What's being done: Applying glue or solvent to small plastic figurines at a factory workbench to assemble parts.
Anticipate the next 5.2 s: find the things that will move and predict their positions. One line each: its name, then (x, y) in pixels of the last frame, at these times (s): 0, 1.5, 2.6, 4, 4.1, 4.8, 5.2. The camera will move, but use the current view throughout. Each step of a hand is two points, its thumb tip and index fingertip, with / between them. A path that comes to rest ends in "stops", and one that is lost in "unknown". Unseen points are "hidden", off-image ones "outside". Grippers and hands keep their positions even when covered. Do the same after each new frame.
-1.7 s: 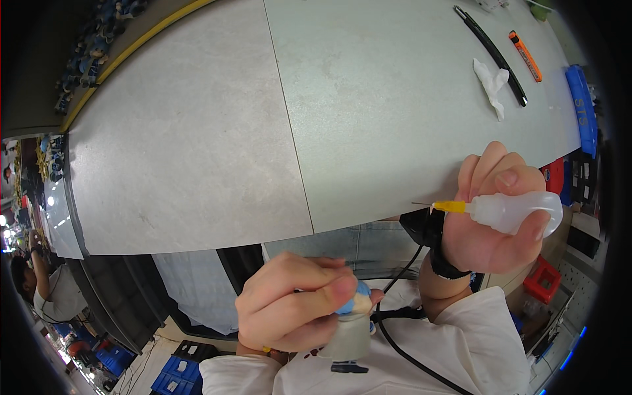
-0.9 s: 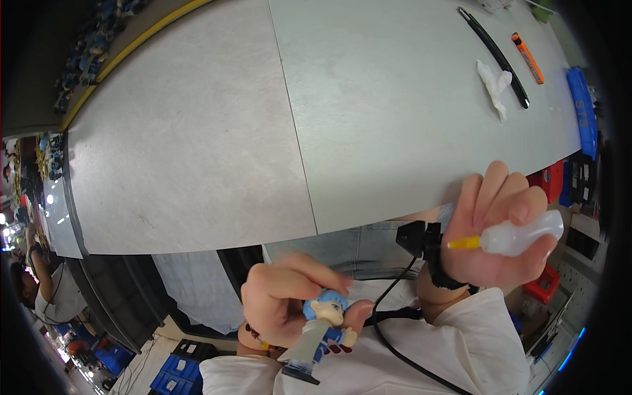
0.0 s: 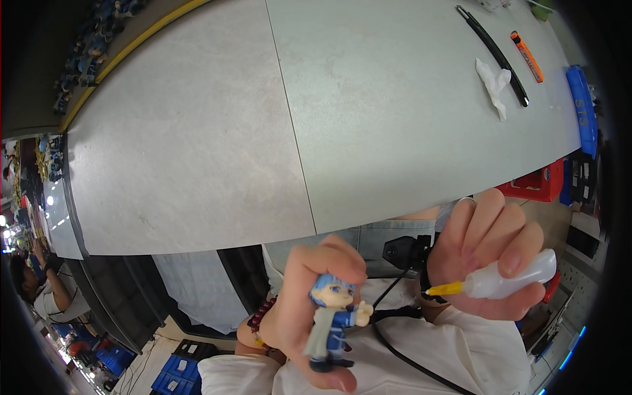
translucent glue bottle with yellow needle tip: (500, 280) (435, 305) (496, 291) (449, 332) (480, 325) (496, 295) (495, 292)
blue-haired caped figurine: (333, 322) (340, 313) (318, 316) (321, 321) (323, 322) (318, 325) (316, 329)
left hand: (343, 388)/(346, 268) (380, 351)/(340, 257) (345, 353)/(325, 252) (369, 365)/(328, 262) (371, 358)/(326, 269) (334, 352)/(318, 266) (354, 350)/(331, 281)
right hand: (532, 307)/(504, 272) (421, 363)/(412, 285) (520, 331)/(502, 285) (430, 387)/(438, 328) (470, 378)/(478, 325) (511, 339)/(506, 287) (514, 335)/(507, 282)

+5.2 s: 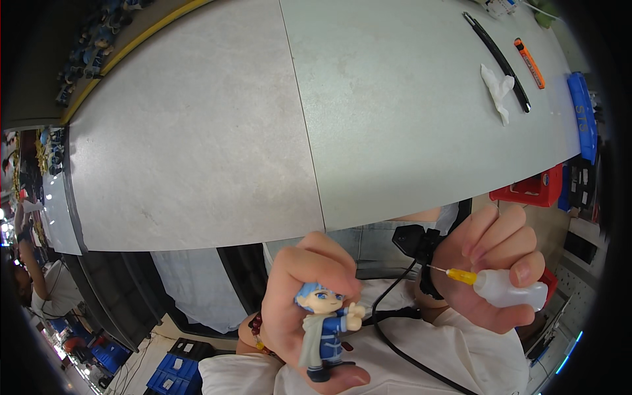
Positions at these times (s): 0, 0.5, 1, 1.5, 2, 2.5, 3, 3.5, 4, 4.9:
translucent glue bottle with yellow needle tip: (502, 288) (526, 244) (533, 192) (528, 182) (526, 176) (500, 151) (523, 156) (537, 184) (533, 213) (537, 218)
blue-haired caped figurine: (325, 329) (314, 313) (231, 275) hidden hidden hidden hidden hidden hidden hidden
blue-haired caped figurine: hidden hidden hidden hidden hidden hidden hidden hidden outside (327, 307)
left hand: (362, 350)/(341, 280) (346, 382)/(320, 233) (229, 303)/(229, 243) (160, 211)/(159, 211) (159, 189)/(156, 189) (87, 262)/(88, 258) outside outside outside (271, 266)/(360, 290)
right hand: (519, 330)/(513, 278) (556, 275)/(538, 226) (562, 201)/(531, 172) (557, 192)/(523, 172) (546, 184)/(511, 152) (524, 160)/(507, 125) (541, 168)/(528, 127) (553, 194)/(535, 164) (549, 225)/(530, 191) (556, 236)/(544, 201)

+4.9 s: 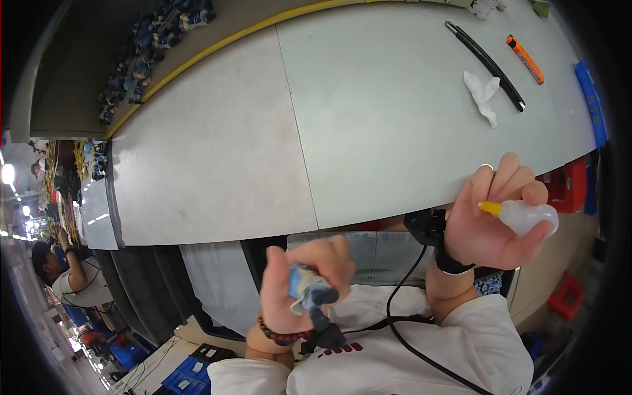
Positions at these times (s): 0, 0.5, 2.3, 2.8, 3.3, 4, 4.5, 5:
translucent glue bottle with yellow needle tip: (520, 216) (516, 216) (452, 296) (490, 271) (488, 269) (491, 273) (488, 278) (458, 304)
blue-haired caped figurine: (310, 289) (324, 250) (297, 240) (285, 240) (301, 248) (284, 271) (295, 274) (313, 286)
left hand: (267, 250)/(344, 280) (322, 275)/(362, 224) (315, 273)/(325, 235) (288, 272)/(319, 237) (298, 274)/(326, 238) (313, 289)/(302, 243) (305, 297)/(314, 255) (326, 316)/(315, 261)
right hand: (547, 234)/(525, 197) (547, 238)/(525, 192) (467, 336)/(439, 288) (529, 297)/(490, 259) (529, 290)/(487, 259) (531, 295)/(492, 266) (523, 304)/(487, 269) (472, 335)/(457, 292)

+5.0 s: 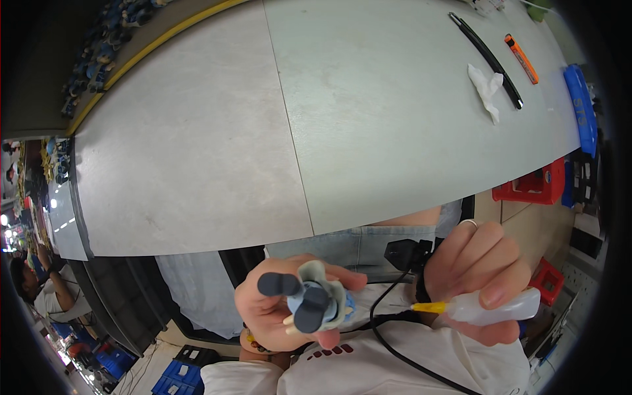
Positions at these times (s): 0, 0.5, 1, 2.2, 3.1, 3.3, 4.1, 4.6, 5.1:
translucent glue bottle with yellow needle tip: (482, 308) (463, 324) (482, 315) (547, 232) (471, 301) (471, 304) (517, 274) (534, 219) (535, 195)
blue-haired caped figurine: (316, 299) (316, 318) (312, 323) (362, 318) (370, 346) (369, 351) (363, 347) (369, 348) (365, 362)
left hand: (334, 331)/(317, 271) (342, 341)/(309, 286) (351, 352)/(326, 286) (335, 322)/(317, 285) (345, 342)/(346, 296) (345, 344)/(341, 301) (346, 341)/(333, 303) (345, 358)/(340, 319) (335, 343)/(331, 332)
right hand: (496, 336)/(481, 296) (463, 368)/(456, 314) (471, 334)/(470, 308) (572, 247)/(554, 219) (508, 331)/(461, 297) (498, 336)/(457, 297) (549, 285)/(510, 269) (566, 230)/(538, 197) (570, 201)/(536, 180)

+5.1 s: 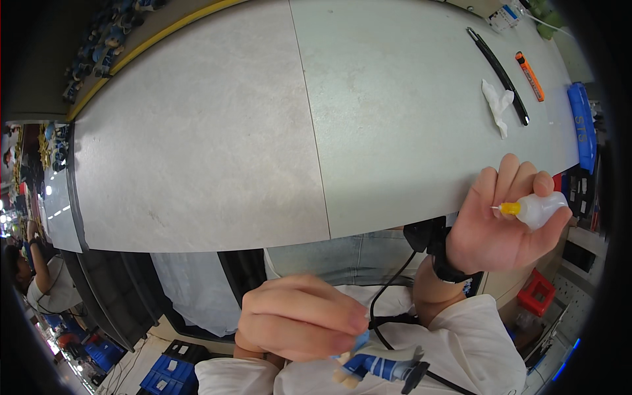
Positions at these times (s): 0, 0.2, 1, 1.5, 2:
translucent glue bottle with yellow needle tip: (536, 209) (531, 210) (524, 217) stops
blue-haired caped figurine: (375, 363) (373, 364) (368, 367) (369, 367) (371, 351)
left hand: (346, 346)/(342, 334) (341, 351)/(336, 335) (344, 352)/(344, 336) (335, 359)/(341, 337) (346, 358)/(351, 320)
right hand: (568, 217)/(538, 196) (565, 217)/(532, 190) (560, 220)/(523, 204) stops

